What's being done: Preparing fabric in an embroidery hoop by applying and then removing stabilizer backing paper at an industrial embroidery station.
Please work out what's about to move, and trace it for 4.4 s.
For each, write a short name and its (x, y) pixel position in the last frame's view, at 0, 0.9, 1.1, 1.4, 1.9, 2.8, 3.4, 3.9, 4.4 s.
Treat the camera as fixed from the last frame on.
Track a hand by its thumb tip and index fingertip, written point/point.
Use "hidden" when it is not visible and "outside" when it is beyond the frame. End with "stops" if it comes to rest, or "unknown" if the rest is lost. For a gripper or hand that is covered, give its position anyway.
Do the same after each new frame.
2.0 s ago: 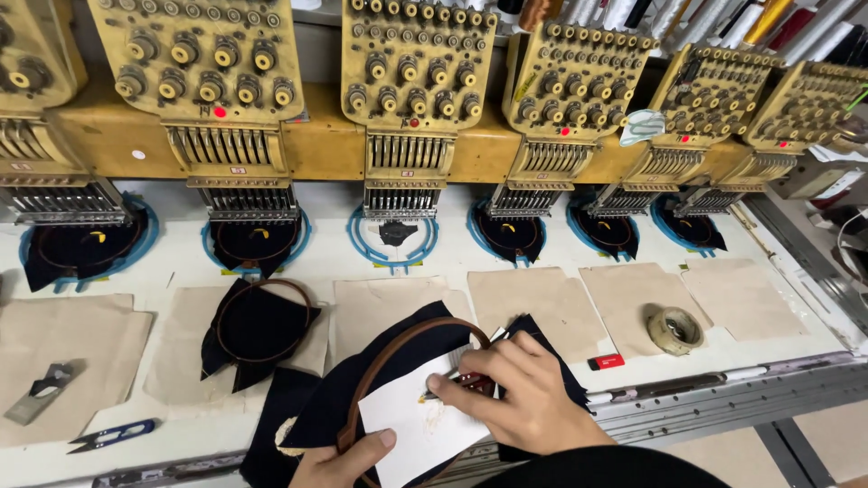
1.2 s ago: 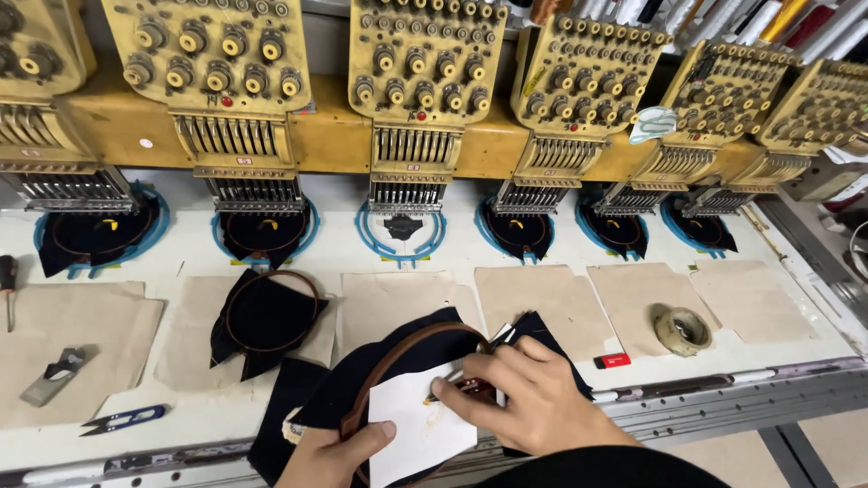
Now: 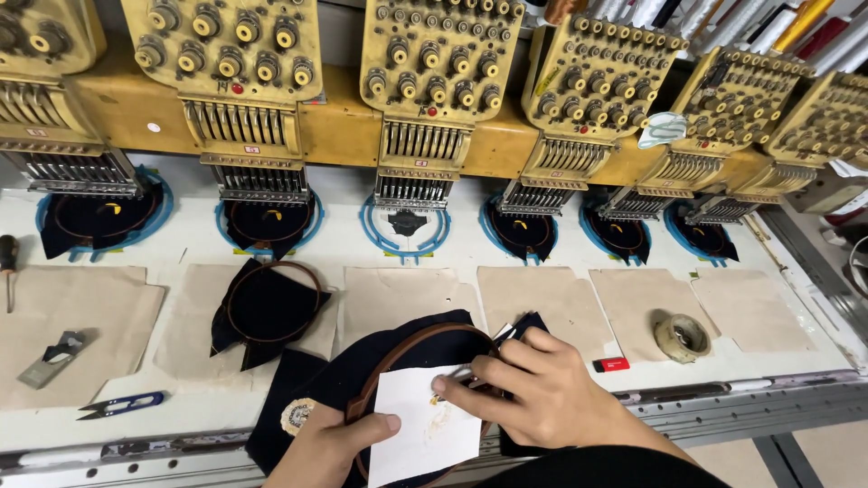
brown embroidery hoop with navy fabric and white backing: (423, 404) (415, 383) (417, 382) (420, 378) (422, 377) (423, 382) (413, 356) (410, 371) (418, 380)
dark red thread snips: (467, 375) (460, 369) (451, 374) (450, 373) (450, 374) (456, 376) (503, 339) (504, 340) (443, 379)
left hand: (398, 411)/(402, 371) (387, 400)/(377, 376) (391, 414)/(379, 380) (383, 430)/(384, 399) (395, 401)/(383, 375) (394, 428)/(386, 395) (365, 397)/(357, 361) (368, 413)/(370, 384) (386, 397)/(389, 382)
right hand: (474, 388)/(437, 381) (461, 379)/(446, 359) (450, 382)/(439, 358) (452, 377)/(438, 361) (446, 383)/(441, 351) (454, 376)/(438, 364) (467, 350)/(466, 338) (479, 351)/(491, 304) (461, 380)/(440, 380)

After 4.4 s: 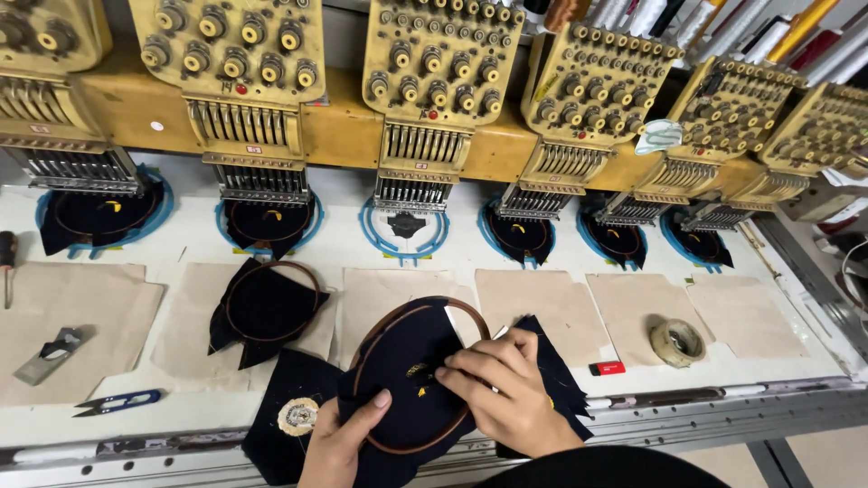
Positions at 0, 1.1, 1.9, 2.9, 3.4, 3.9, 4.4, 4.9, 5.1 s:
brown embroidery hoop with navy fabric and white backing: (418, 375) (420, 382) (417, 373) (400, 380) (334, 433) outside outside outside outside
dark red thread snips: (445, 371) hidden (460, 375) (437, 393) (370, 464) outside outside hidden hidden
left hand: (386, 392)/(390, 378) (385, 399)/(377, 388) (382, 427)/(378, 393) (364, 403)/(354, 386) (306, 477)/(309, 445) outside outside outside outside
right hand: (462, 373)/(441, 373) (465, 365)/(450, 370) (443, 384)/(446, 368) (413, 404)/(425, 381) (342, 482)/(362, 458) outside outside outside outside

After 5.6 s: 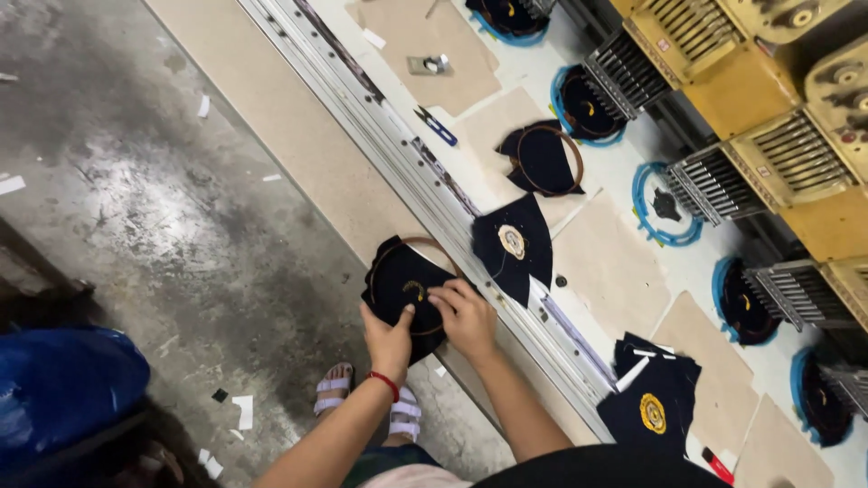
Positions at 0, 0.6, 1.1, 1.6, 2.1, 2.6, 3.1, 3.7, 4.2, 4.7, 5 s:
left hand: (412, 301)/(364, 295) (412, 300)/(363, 297) (408, 302)/(380, 294) (410, 302)/(382, 294) (414, 303)/(371, 295) (410, 304)/(372, 293) (412, 300)/(364, 292) (412, 303)/(377, 294) (413, 304)/(383, 295) (411, 306)/(380, 297) (414, 306)/(372, 296)
right hand: (432, 295)/(429, 292) (433, 297)/(431, 294) (426, 308)/(418, 297) (426, 309)/(420, 299) (431, 311)/(423, 302) (431, 312)/(428, 295) (434, 300)/(430, 299) (436, 298)/(432, 298) (426, 309)/(437, 276) (422, 303)/(424, 303) (450, 314)/(444, 314)

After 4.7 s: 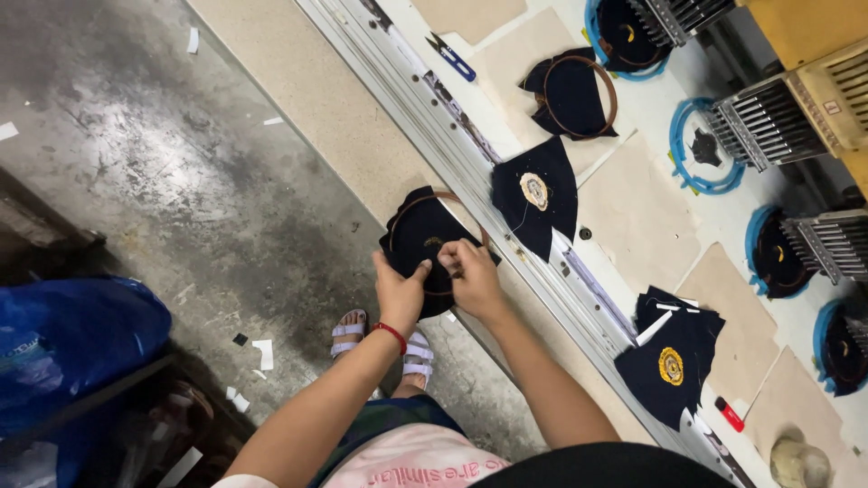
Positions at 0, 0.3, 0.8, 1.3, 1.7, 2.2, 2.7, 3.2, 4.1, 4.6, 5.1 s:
dark red thread snips: (466, 266) (467, 271) (468, 280) (477, 240) (437, 257) (441, 256) (445, 256) hidden hidden hidden hidden
left hand: (427, 262)/(395, 251) (431, 261)/(387, 250) (426, 265)/(394, 251) (426, 265)/(395, 250) (428, 267)/(390, 251) (430, 265)/(398, 250) (429, 263)/(401, 250) (433, 261)/(391, 243) (428, 264)/(388, 243) outside/(524, 424) outside/(617, 487)
right hand: (439, 258)/(441, 259) (468, 270)/(463, 269) (446, 276)/(452, 259) (460, 235)/(457, 234) (436, 253)/(425, 244) (443, 230)/(442, 232) (445, 257)/(428, 238) (459, 245)/(446, 242) (463, 243)/(450, 246) (469, 241)/(452, 239) (469, 240)/(454, 239)

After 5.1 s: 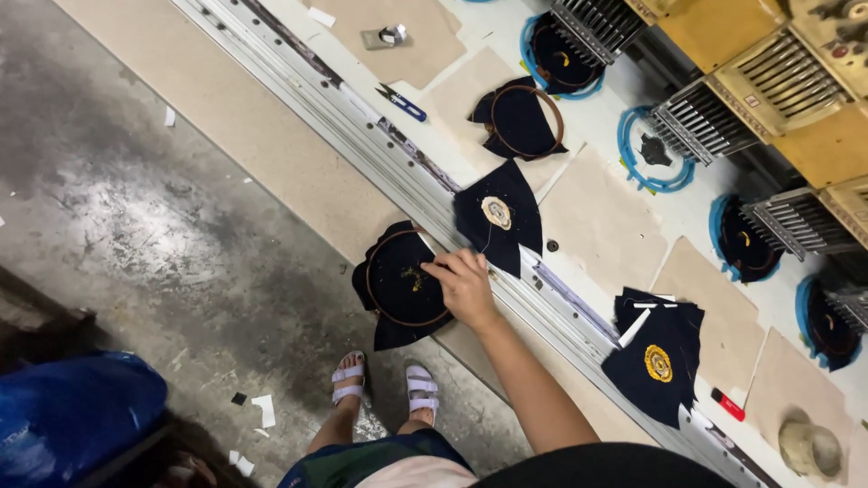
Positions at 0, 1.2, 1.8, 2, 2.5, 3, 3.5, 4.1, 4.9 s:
left hand: outside/(512, 475) (400, 253)/(400, 253) (412, 277)/(409, 272) (403, 253)/(403, 257) (396, 273)/(395, 263) (393, 274)/(396, 263) (401, 274)/(395, 273) (405, 280)/(400, 271) (385, 272)/(396, 284)
right hand: (439, 270)/(425, 271) (447, 263)/(449, 252) stops

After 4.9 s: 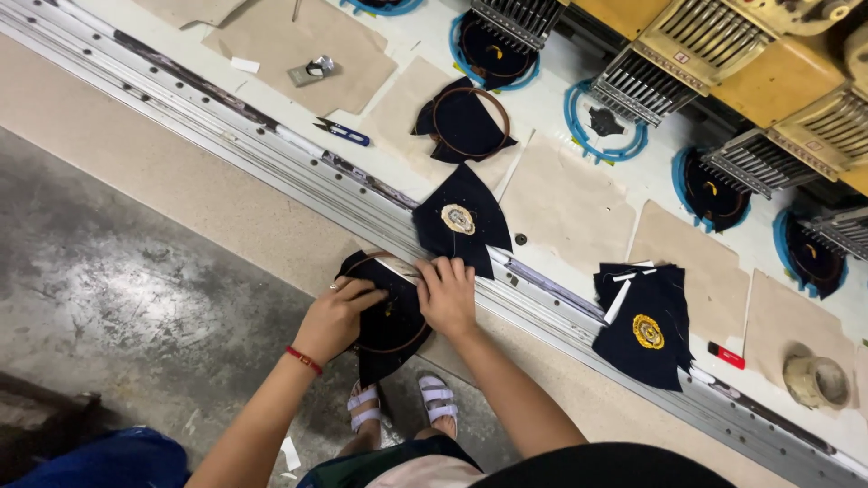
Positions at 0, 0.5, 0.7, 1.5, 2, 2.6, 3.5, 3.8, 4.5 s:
brown embroidery hoop with navy fabric and white backing: (387, 306) (385, 306) (386, 308) (386, 307) (386, 308) (384, 305) (376, 306) (376, 315) (241, 303)
dark red thread snips: hidden hidden hidden hidden hidden hidden (488, 274) (463, 317) (489, 300)
left hand: (359, 301)/(373, 310) (372, 299)/(372, 295) (371, 295)/(373, 286) (364, 296)/(371, 285) (357, 296)/(370, 288) (358, 293)/(370, 286) (358, 357)/(382, 342) (356, 365)/(380, 346) (223, 354)/(211, 338)
right hand: (417, 279)/(416, 265) (417, 280)/(415, 266) (416, 281)/(415, 267) (415, 281)/(415, 267) (416, 282)/(416, 268) (416, 281)/(416, 267) (471, 263)/(472, 253) (456, 318)/(454, 299) (488, 306)/(477, 281)

